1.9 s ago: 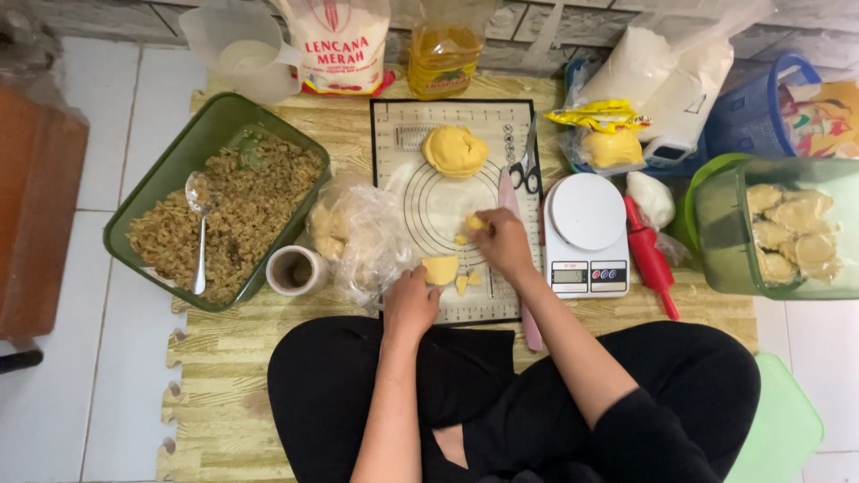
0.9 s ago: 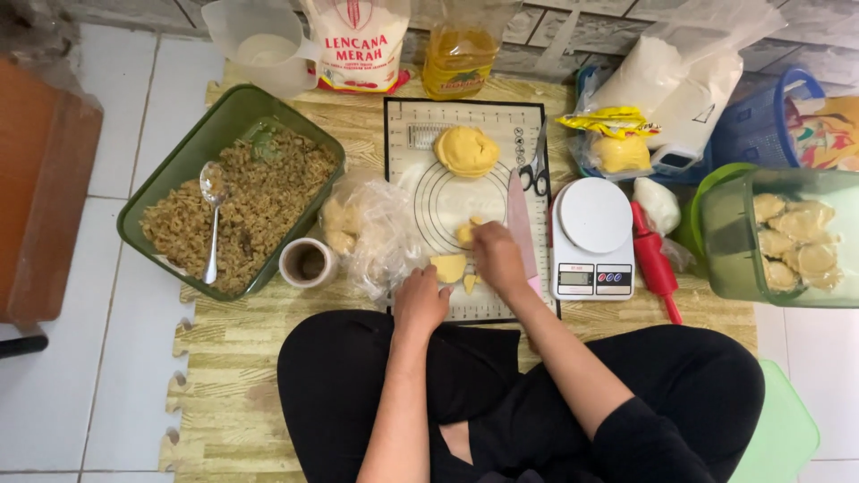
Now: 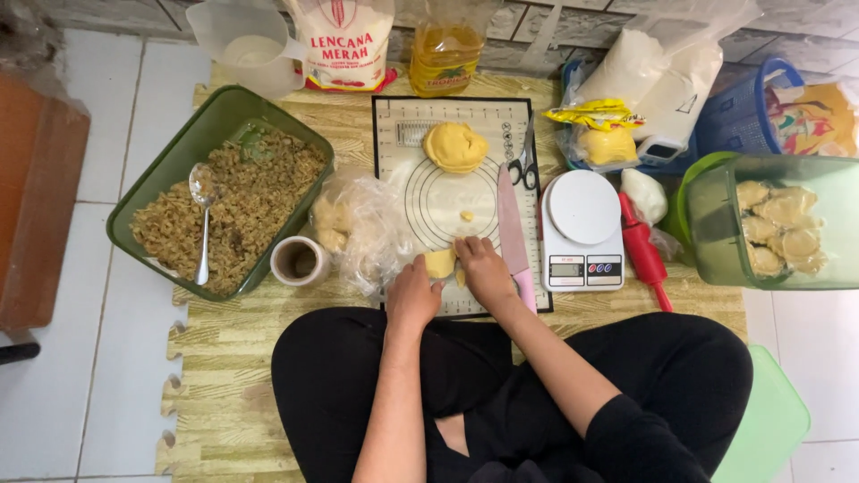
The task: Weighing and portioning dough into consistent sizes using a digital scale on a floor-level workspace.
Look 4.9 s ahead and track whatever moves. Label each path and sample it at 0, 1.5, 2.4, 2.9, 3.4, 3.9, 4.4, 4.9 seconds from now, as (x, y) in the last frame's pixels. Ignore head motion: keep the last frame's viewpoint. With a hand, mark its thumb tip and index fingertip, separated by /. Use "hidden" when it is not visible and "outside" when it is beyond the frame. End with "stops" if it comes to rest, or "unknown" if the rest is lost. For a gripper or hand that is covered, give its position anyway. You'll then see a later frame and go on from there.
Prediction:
small yellow dough ball: (458, 247) (584, 224) (615, 207) (617, 205) (619, 203) (611, 208) (599, 216) (599, 216)
left hand: (442, 284)/(419, 261) (436, 283)/(414, 265) (533, 281)/(522, 251) (577, 267)/(543, 223) (463, 275)/(454, 247) (406, 260)/(400, 251) stops
right hand: (466, 260)/(457, 243) (587, 196)/(568, 206) (602, 209)/(609, 201) (610, 192)/(605, 208) (611, 212)/(621, 193) (601, 221)/(612, 197) (615, 209)/(625, 195) (640, 202)/(642, 198)

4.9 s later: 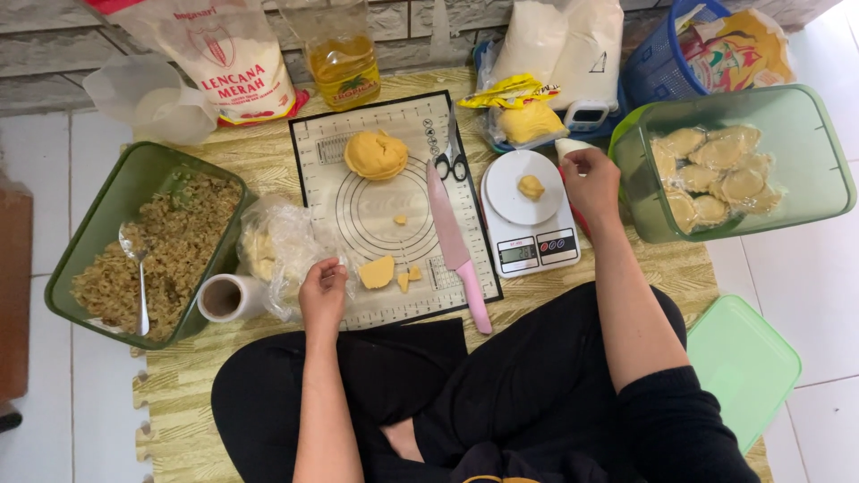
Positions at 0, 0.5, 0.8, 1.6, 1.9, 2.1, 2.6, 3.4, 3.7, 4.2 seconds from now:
small yellow dough ball: (532, 186) (532, 186) (528, 185) (562, 179) (570, 177) (558, 166) (608, 220) (601, 224) (613, 210) (567, 182)
left hand: (343, 272)/(337, 263) (343, 272)/(338, 262) (344, 273)/(339, 263) (343, 271)/(338, 262) (344, 272)/(338, 263) (345, 271)/(338, 261) (347, 276)/(343, 266) (352, 292)/(349, 280) (355, 290)/(352, 278) (354, 283)/(350, 272)
right hand: (566, 165)/(569, 160) (546, 177)/(553, 163) (531, 196)/(529, 172) (570, 136)/(559, 171) (586, 133)/(572, 162) (574, 138)/(557, 141) (637, 170)/(619, 209) (613, 183)/(606, 200) (652, 174)/(603, 187) (563, 167)/(567, 158)

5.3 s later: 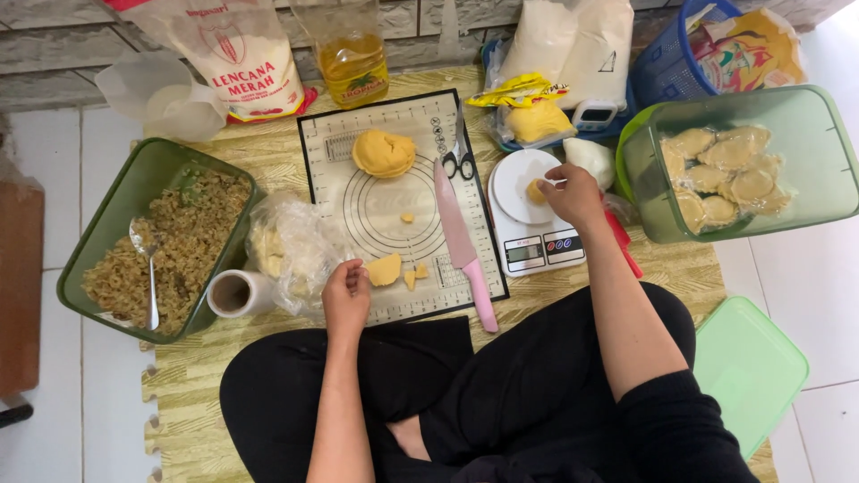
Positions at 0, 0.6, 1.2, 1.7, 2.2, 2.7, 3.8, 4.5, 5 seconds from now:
small yellow dough ball: (537, 190) (540, 175) (584, 172) (581, 160) (596, 170) (604, 177) (598, 182) (586, 179) (504, 213)
clear plastic bag of dough portions: (293, 250) (293, 250) (293, 250) (293, 250) (293, 250) (293, 246) (266, 159) (305, 206) (310, 223)
left hand: (366, 274)/(363, 264) (367, 273)/(364, 263) (366, 273)/(362, 264) (365, 273)/(361, 264) (363, 273)/(360, 264) (334, 282)/(328, 260) (230, 153)/(208, 117) (344, 284)/(334, 263) (353, 246)/(342, 263)
right hand: (540, 187)/(549, 178) (535, 180)/(546, 158) (605, 129)/(585, 162) (604, 131)/(581, 138) (619, 128)/(600, 159) (630, 134)/(608, 164) (607, 147)/(598, 168) (607, 134)/(576, 160) (576, 139)/(565, 174)

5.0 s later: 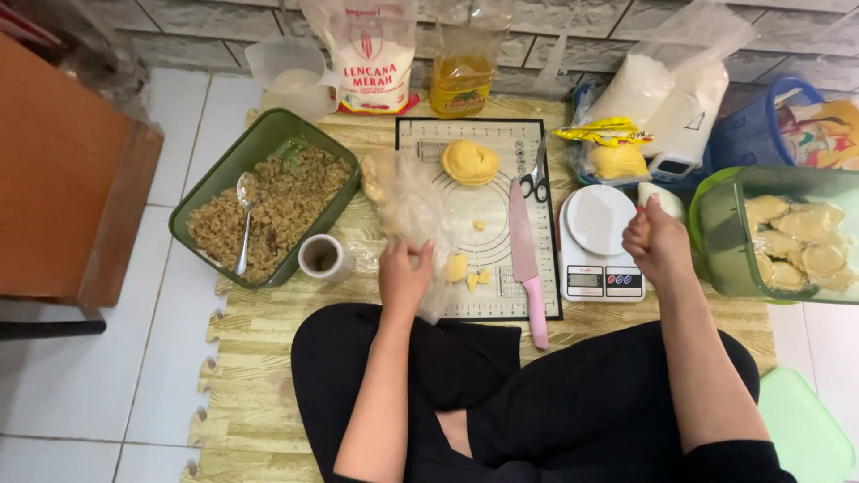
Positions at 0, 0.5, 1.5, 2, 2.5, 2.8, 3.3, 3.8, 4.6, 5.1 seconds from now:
small yellow dough ball: (575, 244) (501, 259) hidden hidden hidden hidden (646, 197) hidden hidden hidden
clear plastic bag of dough portions: (407, 215) (411, 219) (405, 216) (403, 206) (389, 215) (385, 214) (369, 232) (366, 242) stops
yellow margarine packet: (604, 133) (604, 133) (604, 133) (604, 133) (604, 133) (604, 133) (612, 143) (589, 139) (659, 152) (663, 129)
left hand: (434, 245)/(418, 258) (410, 250)/(404, 233) (409, 245)/(388, 226) (435, 234)/(421, 210) (395, 251)/(386, 238) (426, 239)/(416, 192) (410, 251)/(386, 253) (443, 227)/(443, 221) (575, 171)/(584, 137) (580, 146)/(580, 147)
right hand: (659, 190)/(643, 219) (486, 222)/(484, 239) (436, 235)/(449, 233) (496, 218)/(498, 222) (581, 197)/(606, 177) (596, 187)/(596, 183) (651, 175)/(656, 173) (600, 166)/(607, 134) (621, 171)/(649, 150) (630, 150)/(648, 133)

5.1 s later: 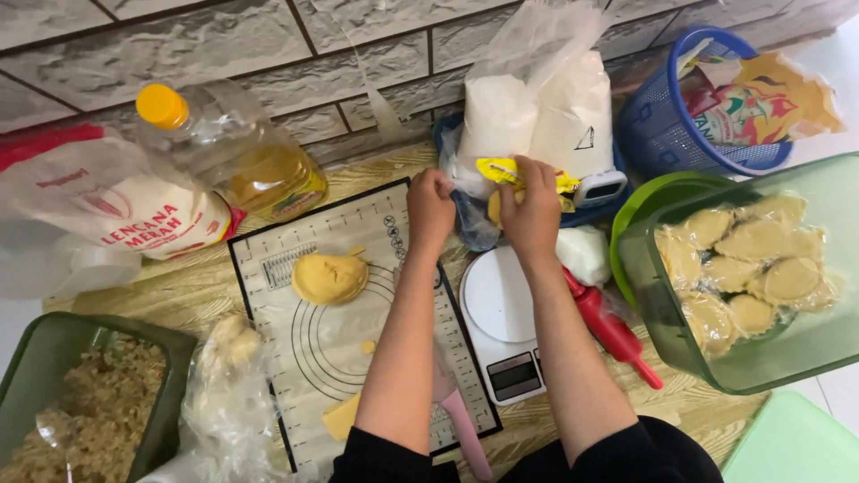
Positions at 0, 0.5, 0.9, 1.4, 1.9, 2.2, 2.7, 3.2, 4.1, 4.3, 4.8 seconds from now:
small yellow dough ball: hidden hidden hidden hidden hidden hidden hidden hidden hidden (490, 280) (495, 457)
thin translucent plastic bag: (459, 174) (407, 141) (411, 266) (442, 346) (419, 343) (415, 344) (417, 347) (421, 352) (420, 361) (413, 389) (390, 481)
yellow margarine packet: (521, 174) (528, 178) (521, 184) (493, 188) stops
plastic-wrapped yellow lump: (499, 205) (503, 216) (502, 220) (483, 224) stops
white digital thermometer: (600, 189) (600, 189) (583, 190) (562, 191) (542, 192) (555, 192) (552, 193) (553, 193) (542, 211) stops
left hand: (447, 184)/(447, 187) (316, 175)/(322, 178) (316, 287)/(317, 286) (362, 357)/(365, 351) (344, 367)/(348, 357) (341, 370)/(346, 360) (347, 369)/(351, 360) (351, 372)/(354, 364) (347, 381)/(351, 374) (329, 413)/(335, 405) outside
right hand: (503, 185)/(517, 158) (503, 184)/(527, 152) (541, 195)/(563, 172) (554, 208)/(606, 164) (525, 202)/(563, 199) (553, 189)/(577, 185) (568, 186)/(580, 178) (556, 189)/(574, 183) (558, 195)/(567, 198) (485, 259)/(476, 256) (479, 419)/(474, 441)

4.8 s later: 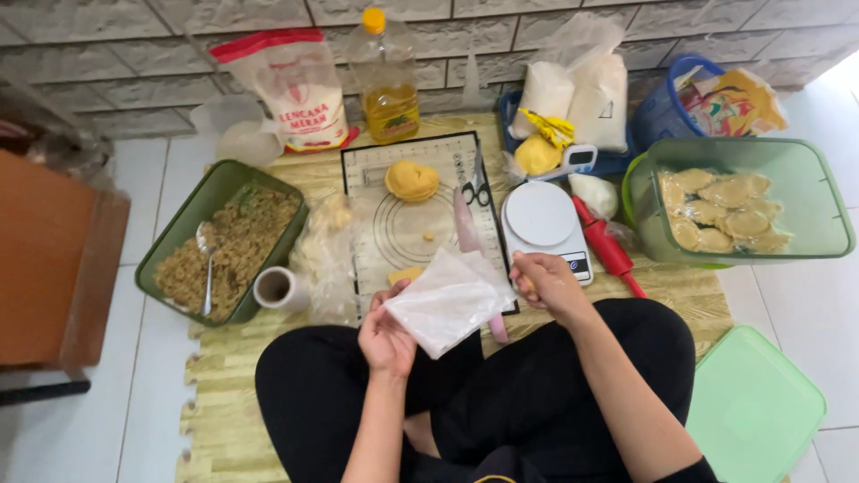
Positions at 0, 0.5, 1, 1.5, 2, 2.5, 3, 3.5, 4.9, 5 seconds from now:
small yellow dough ball: (525, 283) (519, 276) (563, 254) (540, 276) (545, 246) (502, 303) hidden hidden hidden hidden
half-round dough slice: (404, 276) (404, 276) (404, 276) (404, 276) (404, 276) (404, 276) (404, 276) (404, 276) (420, 275) (459, 252)
thin translucent plastic bag: (448, 298) (454, 300) (469, 282) (466, 307) (434, 319) (439, 318) (411, 286) (344, 171) (339, 235) (354, 241)
left hand: (381, 308)/(386, 303) (389, 314)/(381, 303) (414, 321)/(382, 299) (497, 327)/(472, 297) (458, 319)/(450, 314) (486, 332)/(483, 299) (402, 292)/(395, 248) (319, 168)/(295, 120) (325, 281)/(311, 249) (347, 295)/(351, 267)
right hand: (518, 253)/(511, 273) (498, 285)/(495, 279) (547, 260)/(541, 251) (525, 284)/(519, 281) (533, 257)/(543, 234) (504, 320)/(488, 303) (523, 262)/(507, 247) (493, 271)/(486, 263) (430, 286)/(420, 262) (468, 259)/(463, 239)

